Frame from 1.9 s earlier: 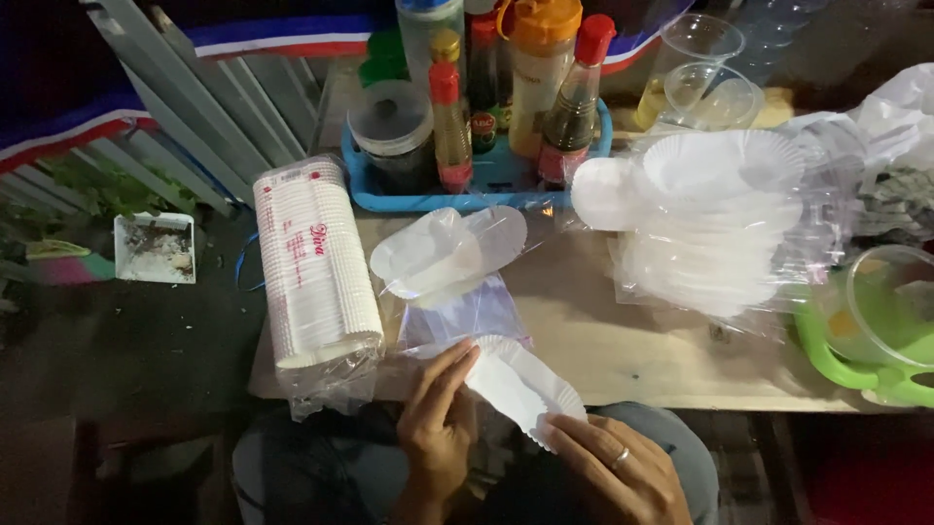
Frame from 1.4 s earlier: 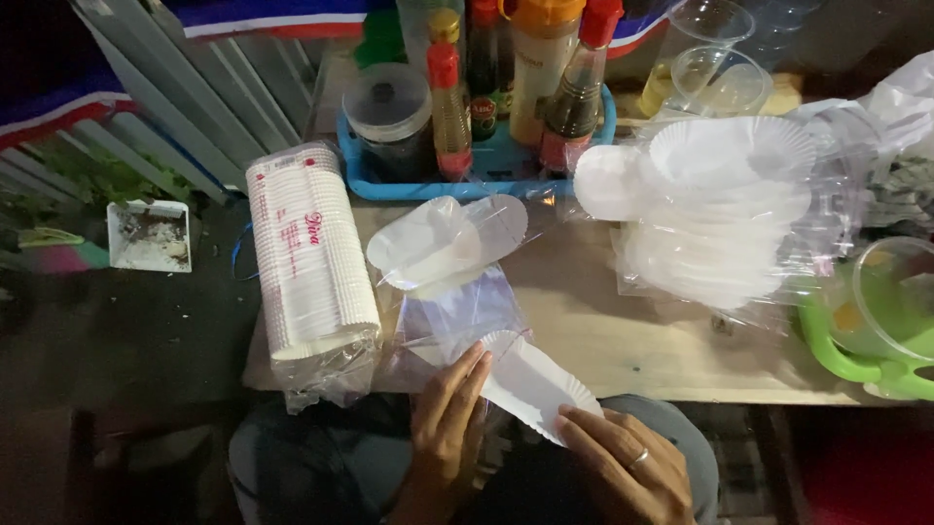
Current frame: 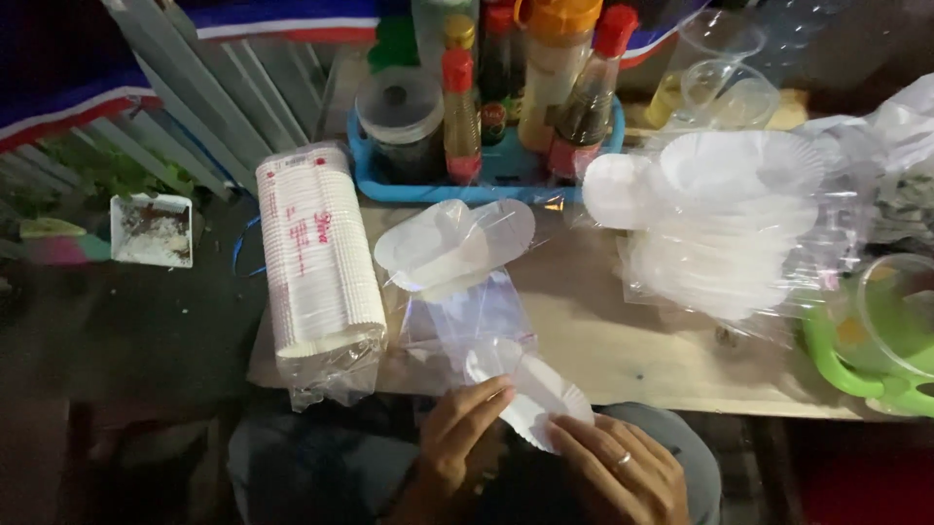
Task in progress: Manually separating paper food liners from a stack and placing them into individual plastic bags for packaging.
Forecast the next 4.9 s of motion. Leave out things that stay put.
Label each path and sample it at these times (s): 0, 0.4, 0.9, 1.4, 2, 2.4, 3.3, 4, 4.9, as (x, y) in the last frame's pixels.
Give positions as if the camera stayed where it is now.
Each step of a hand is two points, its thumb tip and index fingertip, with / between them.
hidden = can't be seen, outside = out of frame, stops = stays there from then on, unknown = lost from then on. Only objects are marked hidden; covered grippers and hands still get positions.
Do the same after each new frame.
white fluted paper liner: (531, 394) (512, 414) (503, 416) (525, 420) (501, 428) (509, 418) (512, 413) (487, 391) (478, 370)
clear plastic bag: (479, 367) (467, 385) (471, 399) (497, 403) (477, 393) (489, 393) (502, 399) (490, 387) (485, 378)
left hand: (500, 428)/(512, 394) (482, 448)/(486, 410) (531, 447)/(531, 444) (423, 462)/(437, 433) (419, 352)/(434, 312) (438, 360)/(448, 310) (504, 404)/(516, 347) (498, 395)/(510, 342) (502, 395)/(512, 339)
right hand: (571, 451)/(554, 431) (547, 465)/(533, 446) (547, 468)/(534, 450) (574, 466)/(560, 444) (548, 474)/(524, 454) (550, 455)/(515, 420) (556, 455)/(505, 421) (565, 456)/(499, 416) (541, 452)/(505, 420)

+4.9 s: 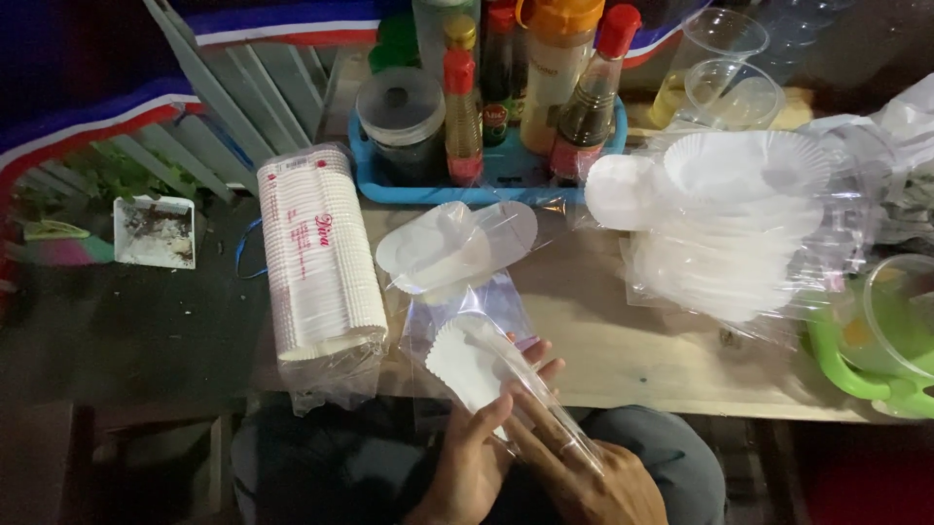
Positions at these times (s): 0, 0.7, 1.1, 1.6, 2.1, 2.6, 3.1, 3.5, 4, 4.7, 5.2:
white fluted paper liner: (482, 372) (460, 368) (478, 387) (494, 407) (513, 416) (528, 411) (489, 382) (502, 354) (470, 331) (487, 319) (602, 248)
clear plastic bag: (489, 379) (466, 382) (478, 394) (494, 417) (515, 431) (533, 426) (496, 400) (502, 370) (476, 349) (488, 337) (601, 261)
left hand: (506, 398)/(516, 340) (466, 367)/(460, 350) (475, 392)/(457, 356) (461, 358)/(464, 367) (471, 365)/(464, 333) (488, 378)/(484, 336) (458, 344)/(461, 346) (497, 395)/(482, 371) (450, 359)/(456, 345) (498, 384)/(448, 329) (450, 403)/(473, 405)
right hand: (546, 454)/(509, 422) (595, 433)/(600, 403) (495, 358)/(495, 274) (508, 352)/(507, 277) (511, 347)/(517, 278) (516, 340)/(531, 266) (502, 359)/(511, 272) (517, 334)/(533, 261) (500, 371)/(500, 285) (514, 338)/(518, 279) (632, 270)/(643, 243)

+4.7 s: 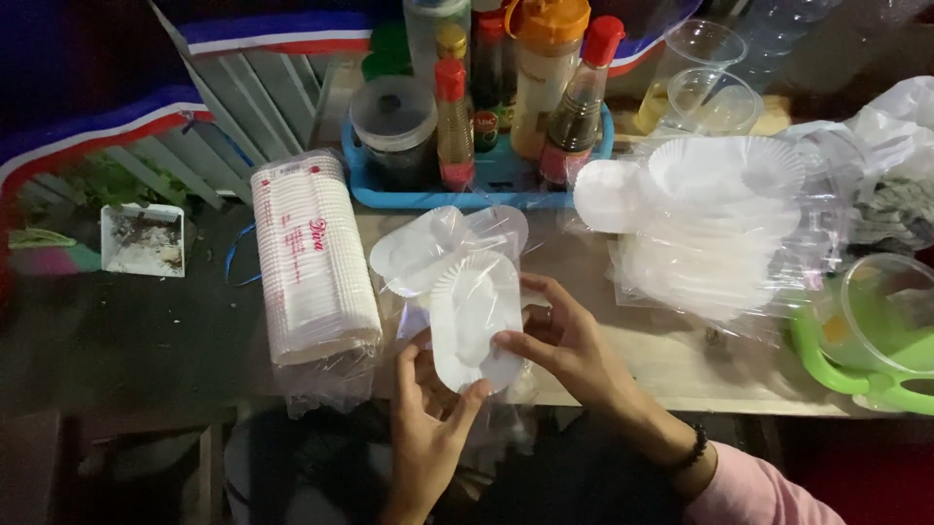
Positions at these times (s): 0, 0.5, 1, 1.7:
white fluted paper liner: (476, 321) (585, 249) (414, 188) (392, 237)
clear plastic bag: (477, 338) (585, 261) (415, 196) (399, 241)
left hand: (487, 384)/(438, 331) (442, 407)/(465, 409) (323, 477)/(306, 446) (327, 476)/(310, 437)
right hand: (502, 339)/(505, 281) (614, 269)/(625, 244) (458, 135)/(423, 118) (595, 245)/(564, 216)

